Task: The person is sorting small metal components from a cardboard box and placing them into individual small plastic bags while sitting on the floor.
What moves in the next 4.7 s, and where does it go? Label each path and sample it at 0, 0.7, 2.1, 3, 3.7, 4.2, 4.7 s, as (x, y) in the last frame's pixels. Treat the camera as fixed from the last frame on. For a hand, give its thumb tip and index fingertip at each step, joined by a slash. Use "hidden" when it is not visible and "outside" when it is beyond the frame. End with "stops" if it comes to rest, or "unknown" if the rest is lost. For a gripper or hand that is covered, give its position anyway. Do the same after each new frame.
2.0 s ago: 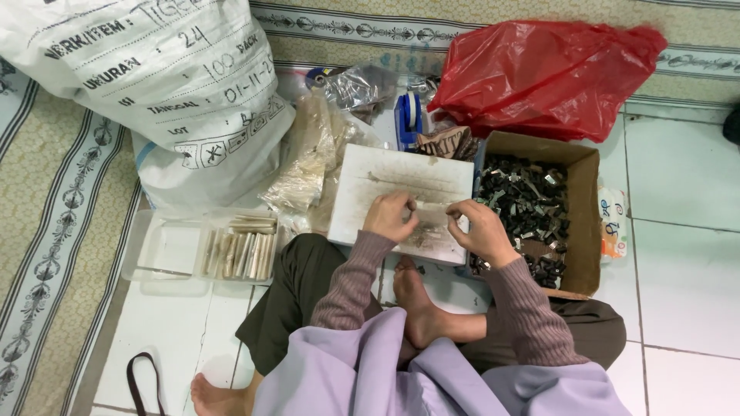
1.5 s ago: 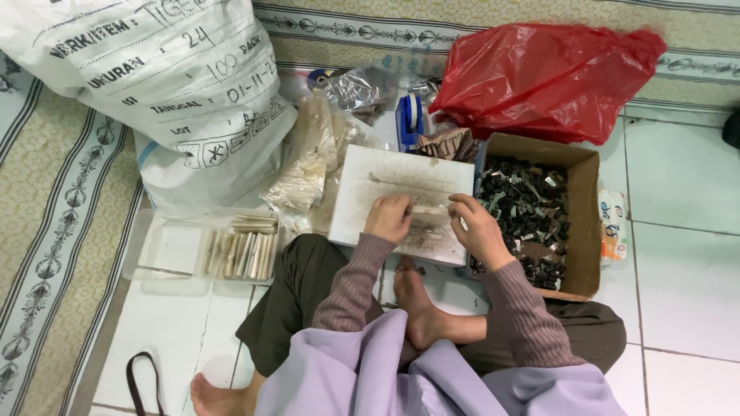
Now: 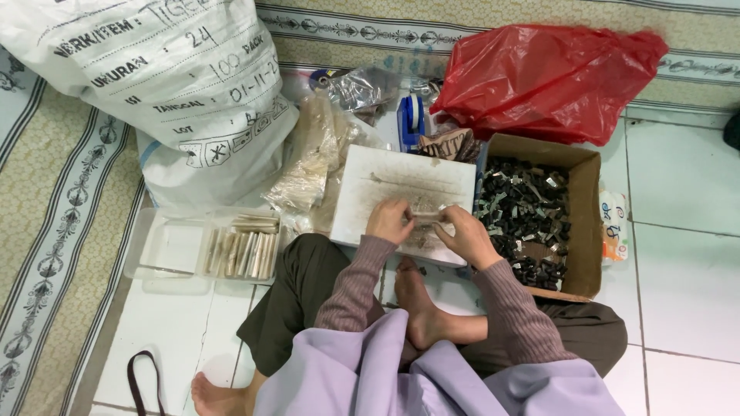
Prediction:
plastic-wrapped bundle of thin metal pieces: (427, 216) (431, 207) (438, 197) (443, 199) (446, 188) (441, 194) (434, 200)
left hand: (414, 218)/(408, 215) (415, 213)/(424, 210) (428, 205)/(441, 210) (430, 204)/(437, 196) (439, 189)/(442, 192) (452, 204)/(451, 195) (400, 191)/(407, 190)
right hand: (438, 224)/(440, 218) (450, 216)/(449, 206) (454, 191)/(454, 189) (465, 208)/(455, 188) (464, 195)/(462, 169) (466, 194)/(461, 185) (480, 199)/(449, 207)

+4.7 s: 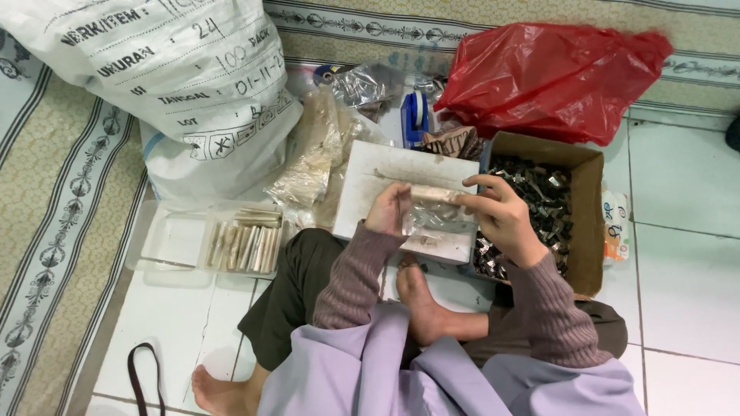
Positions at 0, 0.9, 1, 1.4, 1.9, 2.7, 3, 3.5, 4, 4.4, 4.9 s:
plastic-wrapped bundle of thin metal pieces: (439, 195) (439, 191) (439, 191) (410, 191) (379, 190) (396, 186) stops
brown patterned fabric pouch: (452, 142) (452, 142) (452, 142) (452, 142) (459, 137) (487, 128) stops
left hand: (405, 186)/(413, 185) (429, 186)/(434, 192) (436, 197)/(435, 193) (411, 195)/(404, 189) (384, 189)/(376, 189) (400, 188)/(396, 187) (399, 192)/(396, 190) stops
right hand: (486, 195)/(455, 202) (460, 196)/(459, 192) (461, 195)/(459, 191) (450, 187)/(446, 180) (442, 143)/(445, 147) (428, 142)/(435, 140) (431, 145)/(433, 146) (430, 139)/(431, 145) (425, 148)/(429, 153) (429, 146)/(433, 148) (437, 137)/(437, 141)

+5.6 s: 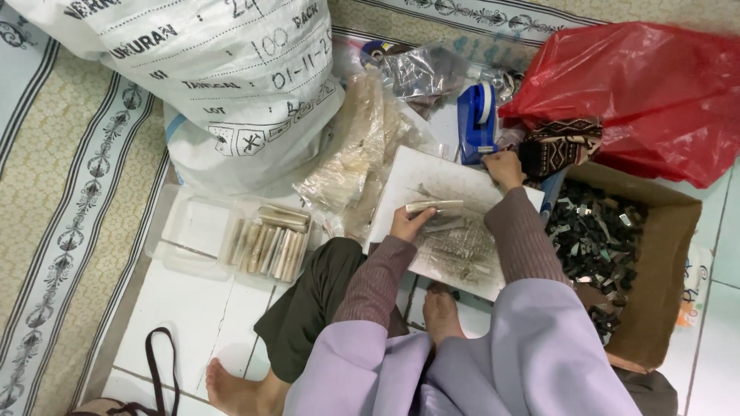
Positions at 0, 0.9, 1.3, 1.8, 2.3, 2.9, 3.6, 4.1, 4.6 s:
plastic-wrapped bundle of thin metal pieces: (434, 206) (427, 199) (453, 218) (469, 249) (476, 256) (485, 270) (467, 257) (410, 258) (332, 222)
left hand: (438, 212)/(433, 205) (433, 204)/(426, 199) (459, 225)/(446, 214) (461, 253)/(462, 250) (476, 264)/(474, 263) (475, 266)/(474, 268) (457, 258)/(456, 251) (415, 263)/(406, 251) (294, 241)/(287, 229)
right hand: (484, 159)/(485, 162) (489, 186)/(489, 180) (467, 233)/(463, 223) (478, 265)/(474, 256) (484, 269)/(482, 264) (485, 297)/(513, 233) (485, 264)/(479, 268) (419, 274)/(414, 254) (347, 228)/(351, 231)

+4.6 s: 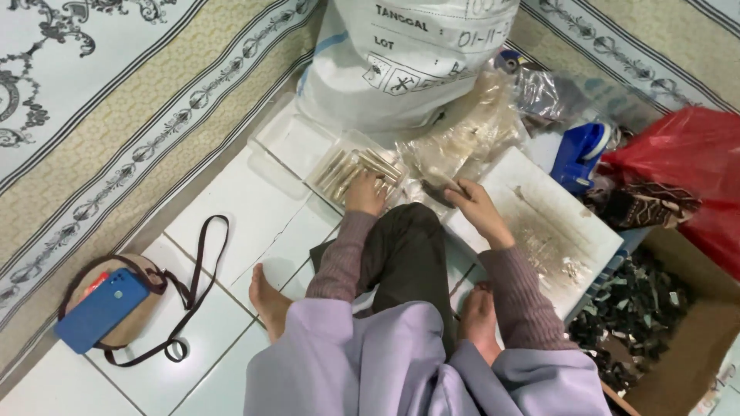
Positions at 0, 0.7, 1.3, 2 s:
plastic-wrapped bundle of thin metal pieces: (437, 183) (396, 139) (391, 163) (388, 165)
left hand: (385, 188)/(382, 176) (378, 173)/(385, 164) (385, 169)/(389, 161) (380, 180)/(376, 157)
right hand: (448, 193)/(450, 198) (397, 149)/(395, 146) (395, 173)/(389, 158) (395, 175)/(389, 160)

